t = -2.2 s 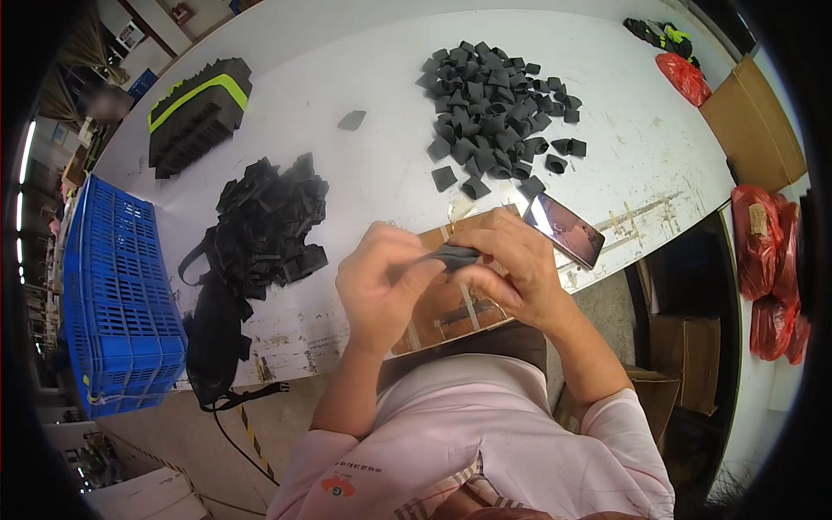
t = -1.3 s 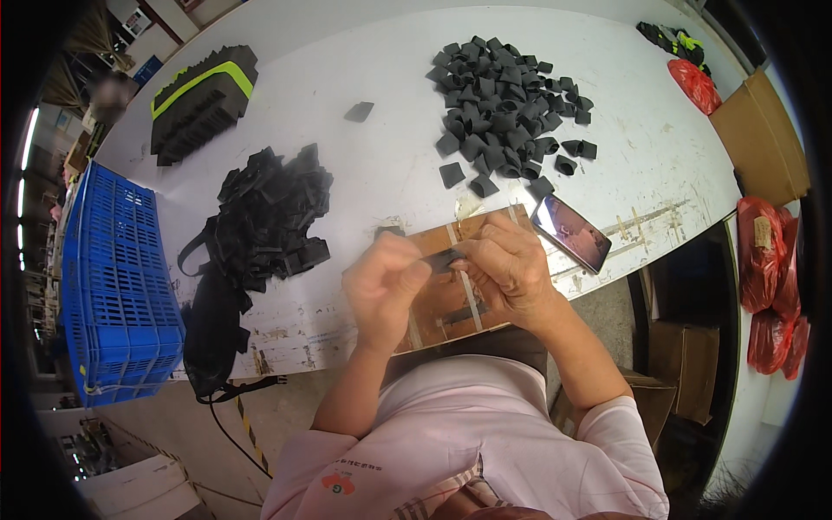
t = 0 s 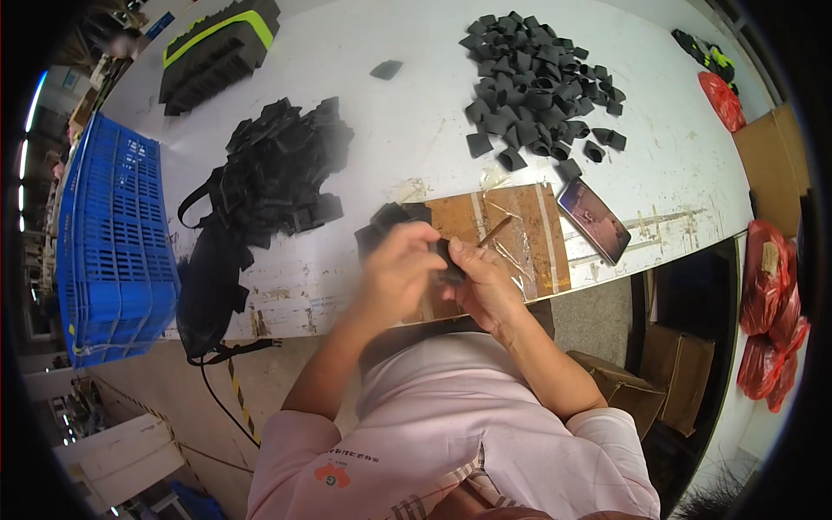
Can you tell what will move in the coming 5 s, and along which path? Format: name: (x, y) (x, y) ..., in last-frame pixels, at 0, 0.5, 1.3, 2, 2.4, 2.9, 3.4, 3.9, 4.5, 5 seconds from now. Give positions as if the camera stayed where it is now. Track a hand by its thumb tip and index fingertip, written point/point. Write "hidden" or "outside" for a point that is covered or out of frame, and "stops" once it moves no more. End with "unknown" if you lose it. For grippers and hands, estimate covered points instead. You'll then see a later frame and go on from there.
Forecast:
dark gray fabric loop: (446, 259) (456, 282) (475, 266) (490, 232) (510, 235) (480, 219) (486, 225) (488, 227) hidden hidden
left hand: (421, 265)/(438, 263) (429, 267)/(437, 267) (462, 269)/(458, 255) (466, 219)/(471, 204) (488, 221)/(497, 207) (441, 222)/(447, 205) (472, 223)/(475, 212) (477, 227)/(480, 219) (412, 240)/(404, 222) (395, 251)/(397, 248)
right hand: (458, 239)/(439, 256) (461, 259)/(456, 263) (478, 265)/(482, 258) (509, 203)/(504, 232) (498, 254)/(517, 208) (504, 237)/(510, 224) (496, 233)/(501, 215) (495, 229)/(502, 220) (559, 173)/(540, 190) (428, 249)/(438, 237)

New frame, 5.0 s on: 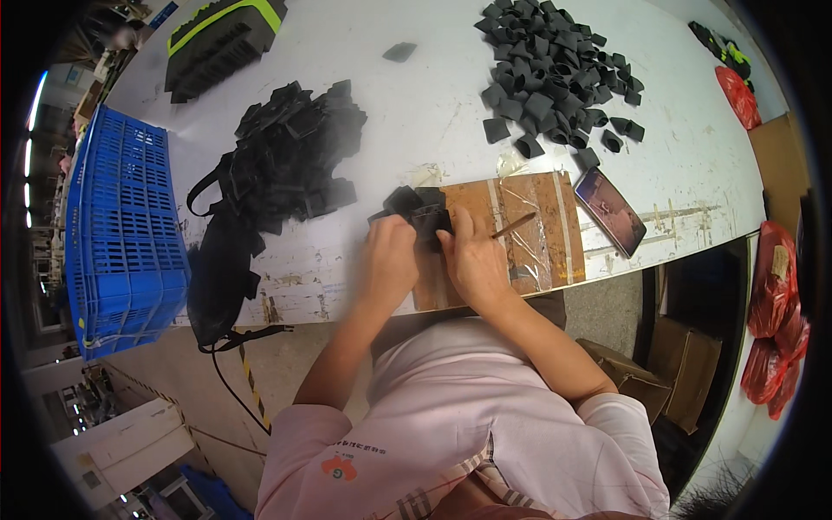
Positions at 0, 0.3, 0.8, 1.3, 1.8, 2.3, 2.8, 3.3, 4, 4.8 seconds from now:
dark gray fabric loop: hidden (431, 231) (435, 247) (434, 261) (467, 247) (509, 239) (518, 212) (490, 203) (492, 208) hidden
left hand: (409, 236)/(411, 233) (396, 247)/(394, 243) (412, 251)/(415, 244) (425, 255)/(425, 251) (451, 255)/(450, 244) (480, 234)/(480, 214) (488, 202)/(481, 163) (442, 191)/(451, 186) (523, 212)/(518, 202) (438, 225)/(444, 220)
right hand: (443, 234)/(453, 222) (437, 217)/(440, 212) (446, 232)/(446, 240) (435, 251)/(437, 253) (474, 252)/(475, 244) (528, 233)/(519, 256) (530, 196)/(529, 205) (516, 223)/(532, 207) (521, 220)/(526, 203) (476, 260)/(479, 270)

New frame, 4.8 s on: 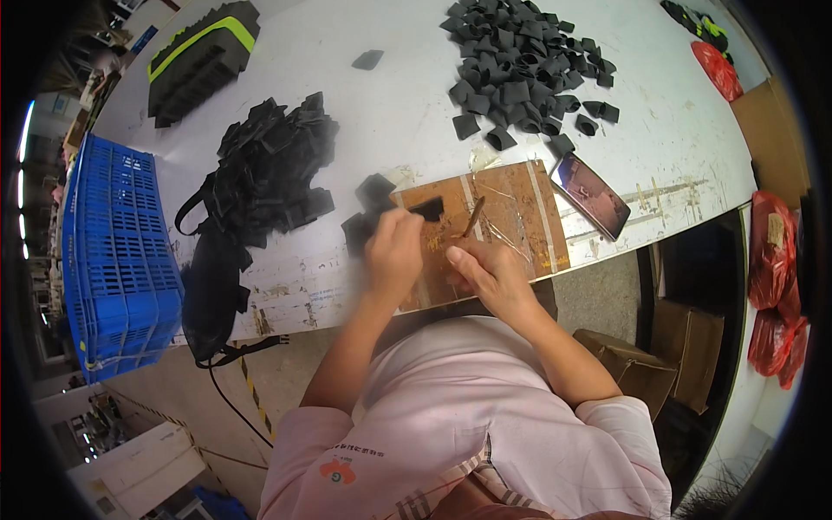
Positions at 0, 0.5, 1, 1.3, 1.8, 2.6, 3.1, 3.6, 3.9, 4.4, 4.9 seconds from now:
dark gray fabric loop: (426, 211) (459, 253) (443, 240) (463, 251) (467, 201) (464, 206) (467, 204) (432, 198) (448, 213) (494, 161) (631, 139)
left hand: (413, 226)/(418, 221) (431, 255)/(437, 254) (434, 260)/(435, 256) (442, 255)/(439, 240) (429, 204)/(438, 178) (460, 205)/(460, 187) (457, 212)/(451, 200) (404, 196)/(412, 185) (421, 217)/(426, 206) (399, 191)/(394, 182) (356, 193)/(349, 195)
right hand: (451, 256)/(456, 266) (468, 271)/(464, 249) (450, 270)/(454, 248) (464, 252)/(467, 244) (492, 168)/(490, 206) (474, 178)/(473, 207) (481, 221)/(483, 199) (467, 220)/(483, 198) (487, 218)/(488, 201) (519, 157)/(515, 167) (432, 283)/(440, 288)

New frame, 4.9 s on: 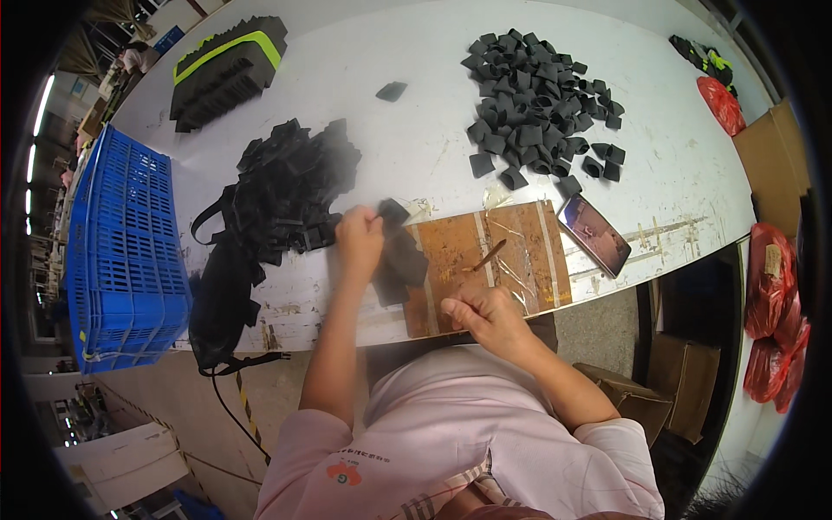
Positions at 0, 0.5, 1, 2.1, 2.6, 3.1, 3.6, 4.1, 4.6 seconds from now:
dark gray fabric loop: (390, 213) (487, 289) (493, 279) (494, 255) (511, 249) (509, 244) (483, 241) (490, 238) hidden
left hand: (377, 218)/(370, 219) (454, 278)/(462, 266) (479, 293)/(478, 291) (461, 240)/(473, 227) (487, 242)/(493, 230) (497, 245)/(501, 223) (443, 236)/(457, 220) (473, 238)/(476, 227) (392, 245)/(385, 240)
right hand: (447, 310)/(454, 315) (494, 284)/(485, 280) (499, 276)/(513, 267) (504, 223)/(500, 252) (489, 272)/(508, 238) (493, 256)/(505, 242) (495, 251)/(506, 242) (503, 252)/(515, 246) (454, 304)/(463, 317)

